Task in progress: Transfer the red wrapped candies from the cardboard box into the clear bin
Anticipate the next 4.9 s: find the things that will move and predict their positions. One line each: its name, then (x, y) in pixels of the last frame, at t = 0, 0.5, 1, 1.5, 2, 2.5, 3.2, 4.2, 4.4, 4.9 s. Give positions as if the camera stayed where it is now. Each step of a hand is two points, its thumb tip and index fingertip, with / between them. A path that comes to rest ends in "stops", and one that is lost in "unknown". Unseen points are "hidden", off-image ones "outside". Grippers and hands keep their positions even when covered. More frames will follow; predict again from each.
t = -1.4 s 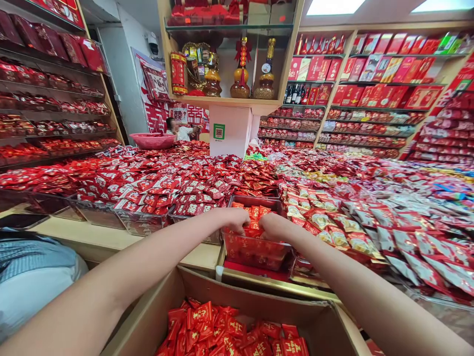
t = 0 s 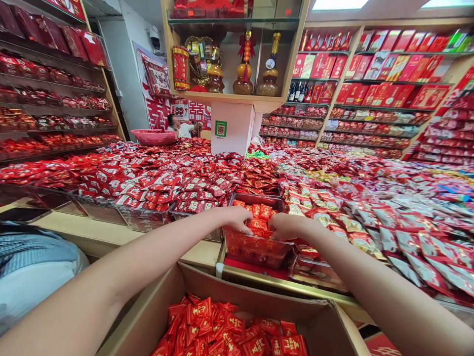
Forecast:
bunch of red wrapped candies: (259, 226) (250, 225) (248, 225) (251, 223) (251, 225) (254, 226) (259, 226) (262, 225) (263, 225) (268, 227)
left hand: (250, 235)/(248, 228) (244, 230)/(245, 229) (240, 232)/(242, 229) (241, 229)/(239, 227) (240, 231)/(242, 231) (245, 233)/(240, 233) (251, 236)/(254, 229) (255, 232)/(251, 233) (256, 232)/(251, 232) (263, 237)/(265, 228)
right hand: (278, 236)/(275, 238) (250, 229)/(250, 227) (252, 229)/(253, 230) (260, 223)/(258, 222) (260, 224)/(260, 224) (262, 226)/(263, 227) (268, 235)/(264, 225) (279, 230)/(270, 234) (277, 232)/(269, 233) (279, 234)/(270, 227)

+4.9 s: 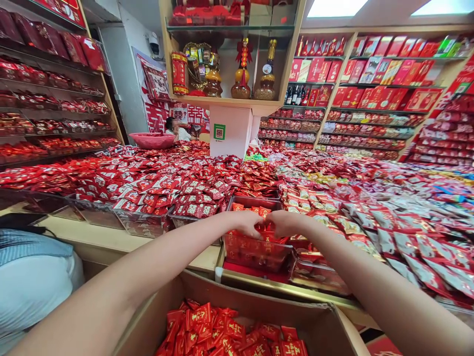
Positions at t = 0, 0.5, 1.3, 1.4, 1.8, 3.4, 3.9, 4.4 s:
bunch of red wrapped candies: (267, 229) (270, 229) (273, 234) (273, 234) (268, 232) (255, 229) hidden hidden
left hand: (262, 240)/(264, 230) (265, 238)/(263, 238) (263, 238)/(260, 235) (264, 238)/(260, 235) (261, 241)/(256, 233) (245, 231)/(254, 224) outside (220, 344)/(227, 327)
right hand: (278, 237)/(269, 230) (285, 234)/(280, 238) (279, 228)/(278, 230) (279, 228)/(278, 230) unknown

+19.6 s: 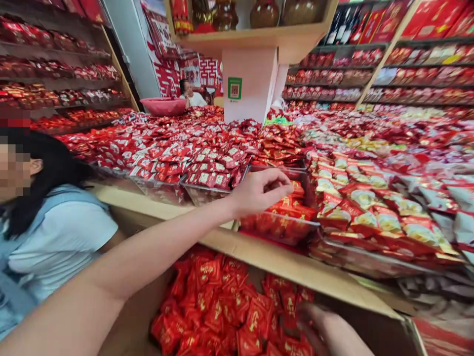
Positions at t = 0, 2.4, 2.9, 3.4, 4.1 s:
left hand: (289, 191)/(289, 192) (215, 224)/(221, 225) (216, 227)/(221, 229) (218, 224)/(226, 221) (263, 235)/(264, 234)
right hand: (300, 324)/(293, 322) (252, 200)/(252, 199) unknown

